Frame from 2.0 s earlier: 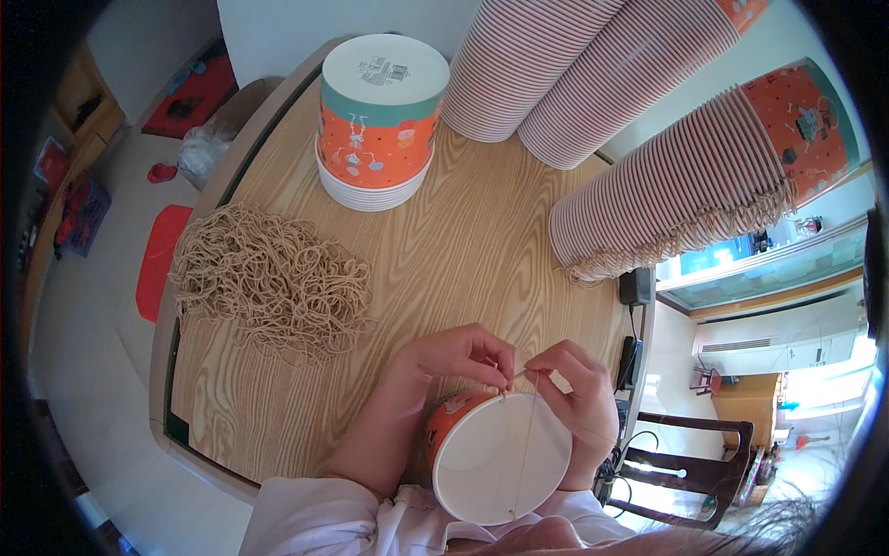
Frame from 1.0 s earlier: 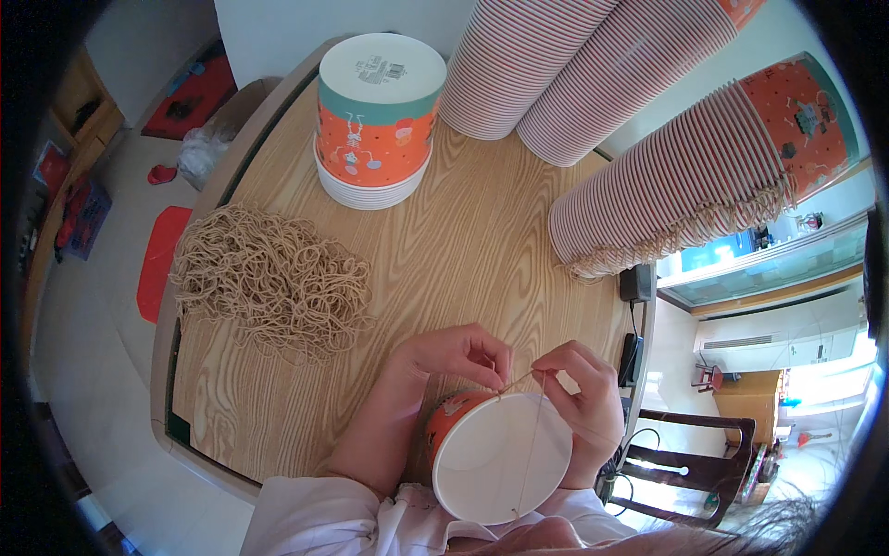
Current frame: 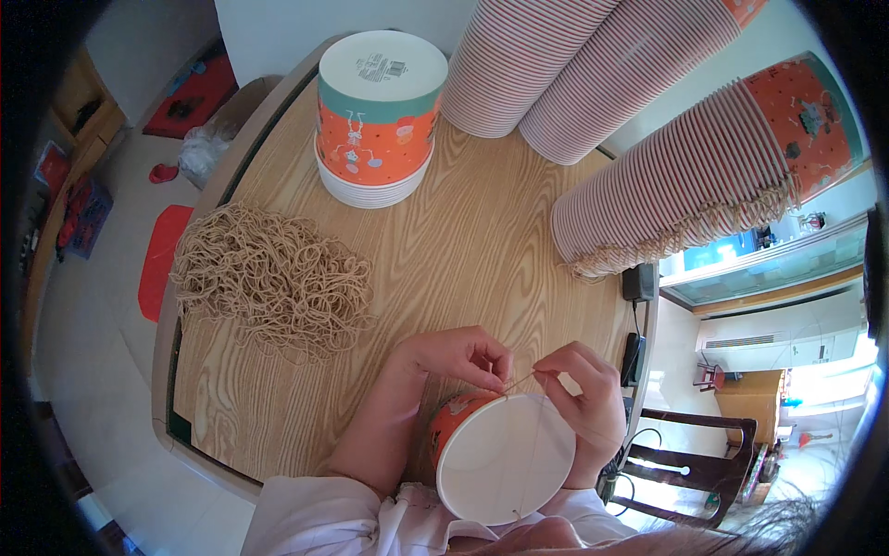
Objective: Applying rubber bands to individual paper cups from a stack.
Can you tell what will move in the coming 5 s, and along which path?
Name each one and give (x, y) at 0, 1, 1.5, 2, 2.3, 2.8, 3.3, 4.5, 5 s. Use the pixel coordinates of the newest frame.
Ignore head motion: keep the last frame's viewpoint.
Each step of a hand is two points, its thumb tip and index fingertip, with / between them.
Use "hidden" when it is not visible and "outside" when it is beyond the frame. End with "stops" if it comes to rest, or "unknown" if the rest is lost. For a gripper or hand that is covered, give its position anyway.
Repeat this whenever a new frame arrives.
orange paper cup: (501, 456) (488, 477) (441, 471) (534, 400) hidden hidden (813, 132) (815, 124) (815, 124)
orange paper cup: (381, 110) (381, 110) (381, 110) (381, 110) (381, 110) (381, 110) (381, 110) (394, 101) (419, 184)
tan string band: (536, 421) (557, 460) (551, 432) (543, 397) hidden hidden hidden hidden hidden
left hand: (498, 389)/(499, 388) (424, 411)/(418, 390) (363, 427)/(368, 399) (439, 452)/(449, 399) unknown
right hand: (540, 377)/(543, 370) (546, 438)/(536, 435) (517, 395)/(516, 379) (587, 360)/(587, 318) (839, 284)/(867, 241) unknown

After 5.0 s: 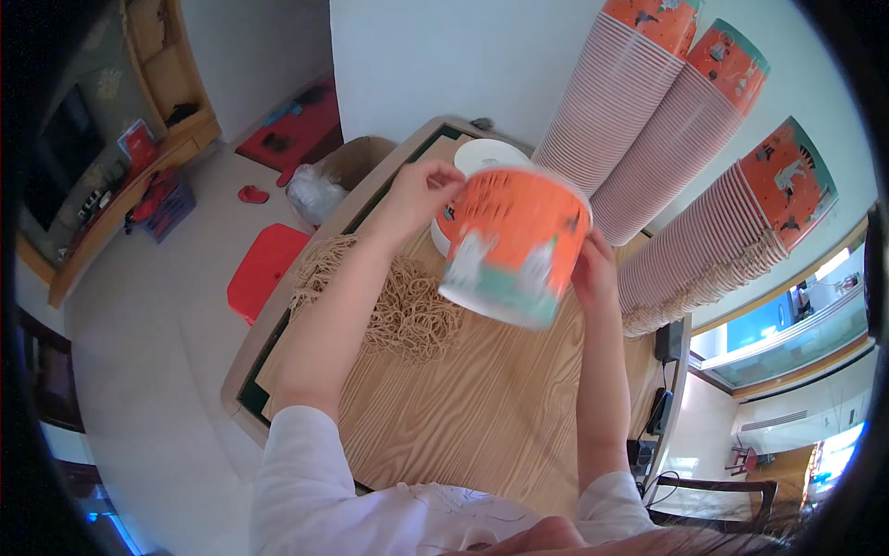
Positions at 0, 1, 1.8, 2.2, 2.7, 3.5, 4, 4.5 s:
orange paper cup: (515, 246) (528, 390) stops
tan string band: hidden hidden (576, 361) (565, 369) (549, 379) (576, 369) (574, 369) (568, 367)
left hand: (458, 186)/(459, 182) (481, 313)/(476, 308) (561, 369)/(571, 358) (566, 373)/(562, 360) (470, 344)/(465, 283) (581, 379)/(579, 364) (575, 379)/(574, 368) (570, 373)/(571, 364)
right hand: (576, 238)/(574, 228) (572, 407)/(569, 388) (561, 375)/(593, 336) (560, 378)/(571, 365) (570, 377)/(581, 372) (583, 370)/(585, 367) (580, 374)/(591, 359) (552, 383)/(572, 352)

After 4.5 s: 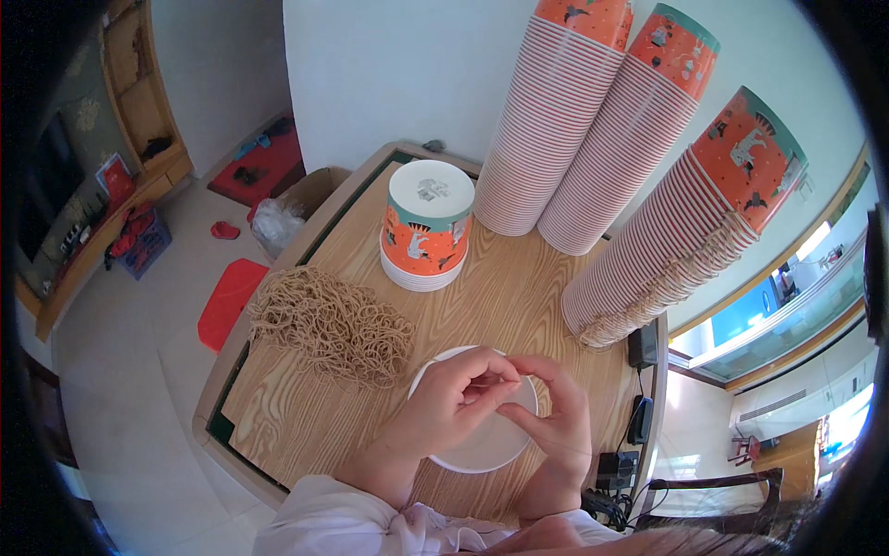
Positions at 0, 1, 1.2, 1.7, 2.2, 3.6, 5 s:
orange paper cup: (474, 410) (474, 410) (474, 410) (464, 381) (468, 383) (510, 357) (494, 441)
tan string band: (511, 385) (512, 385) (514, 390) (458, 327) (454, 330) (536, 382) (512, 380)
left hand: (512, 391)/(513, 381) (508, 393)/(509, 381) (506, 392)/(505, 384) (491, 367)/(485, 359) (502, 354)/(499, 350) (506, 376)/(515, 357) (489, 385)/(490, 377)
right hand: (498, 403)/(515, 369) (520, 391)/(524, 387) (515, 387)/(520, 390) (526, 367)/(527, 349) (534, 369)/(534, 348) (537, 390)/(549, 363) (516, 361)/(516, 360)

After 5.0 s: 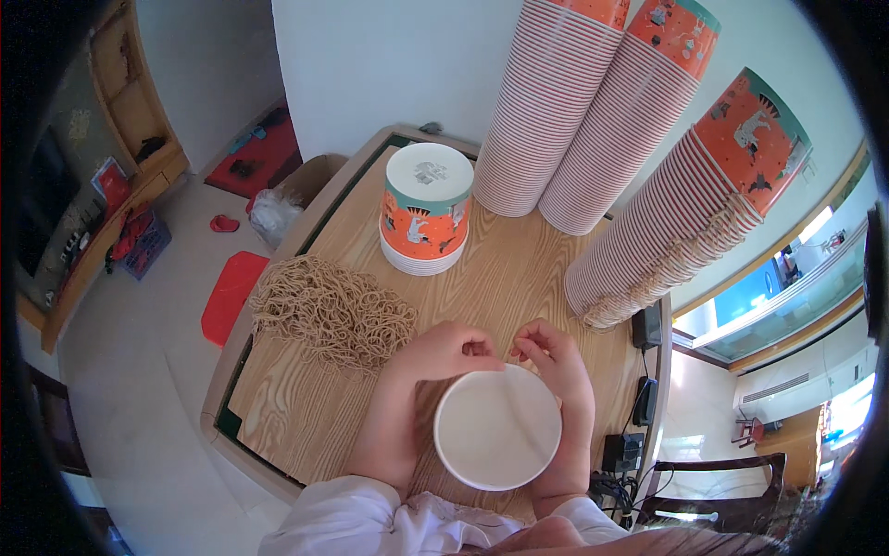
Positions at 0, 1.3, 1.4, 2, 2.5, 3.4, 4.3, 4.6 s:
left hand: (490, 370)/(490, 361) (509, 349)/(504, 355) (506, 346)/(499, 351) (509, 373)/(524, 360) (511, 349)/(505, 358) (504, 350)/(514, 359) (518, 355)/(524, 357) (519, 354)/(524, 354)
right hand: (516, 344)/(516, 344) (529, 349)/(522, 358) (531, 350)/(524, 361) (524, 345)/(515, 349) (521, 351)/(521, 356) (518, 358)/(523, 353) (521, 353)/(528, 347) (521, 354)/(526, 346)

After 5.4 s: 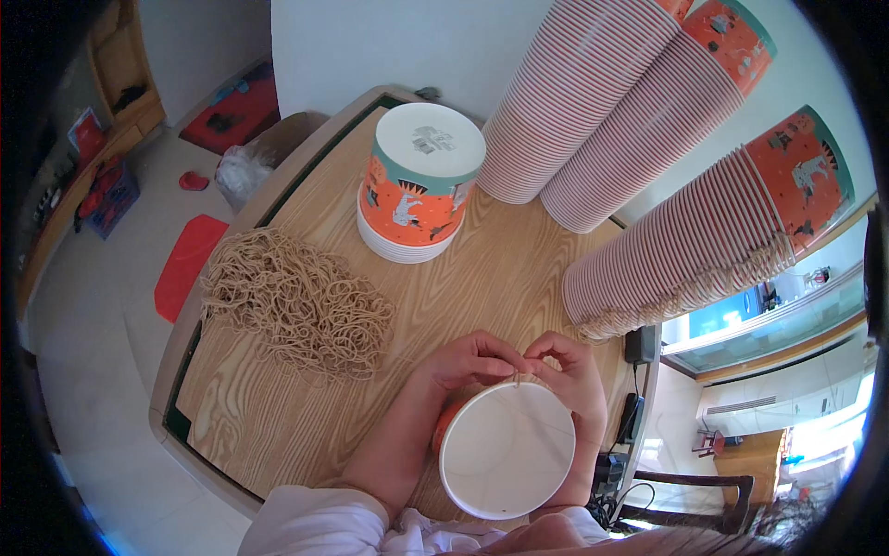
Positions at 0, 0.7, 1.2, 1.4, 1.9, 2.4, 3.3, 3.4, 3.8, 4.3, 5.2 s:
orange paper cup: (504, 449) (503, 451) (503, 450) (503, 450) (504, 450) (505, 441) (501, 453) (499, 469) stops
tan string band: (518, 377) (516, 369) (513, 380) (514, 368) (510, 379) (520, 367) (510, 379) (509, 394) stops
left hand: (509, 372)/(520, 369) (508, 368)/(511, 355) (515, 366)/(510, 371) (510, 357)/(508, 359) (494, 370)/(505, 380) (511, 354)/(523, 352) (502, 350)/(506, 348) (500, 360)/(505, 357) (500, 384)/(501, 380) (497, 382)/(498, 377) (502, 388)/(509, 376)
right hand: (523, 365)/(526, 360) (527, 363)/(531, 356) (522, 377)/(525, 370) (532, 365)/(536, 358) (523, 371)/(527, 368) (528, 363)/(535, 361) (538, 377)/(521, 374) (541, 387)/(522, 387) (539, 376)/(527, 371) (548, 407)/(520, 399) (552, 400)/(521, 401)

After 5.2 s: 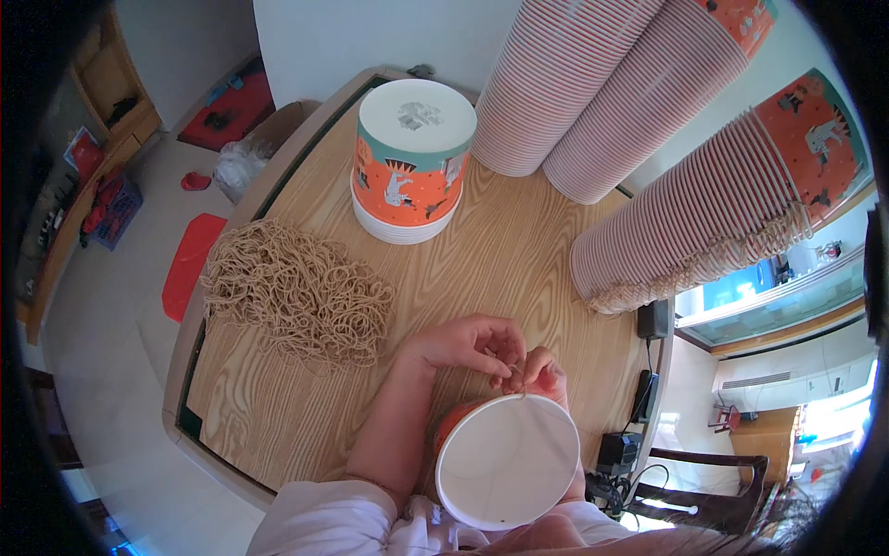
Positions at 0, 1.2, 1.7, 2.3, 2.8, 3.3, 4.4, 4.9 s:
tan string band: (517, 379) (525, 377) (529, 372) (528, 385) (526, 395) (525, 396) (520, 399) (518, 399)
left hand: (510, 369)/(517, 357) (509, 349)/(512, 343) (511, 348)/(515, 337) (507, 350)/(505, 344) (507, 345)/(506, 333) (506, 368)/(511, 351) (501, 394)/(510, 379) (499, 390)/(504, 379)
right hand: (562, 381)/(530, 382) (513, 354)/(522, 350) (520, 350)/(522, 349) (532, 396)/(523, 392) (533, 390)/(521, 383) (524, 381)/(522, 366) (545, 377)/(528, 372) (546, 377)/(528, 376)

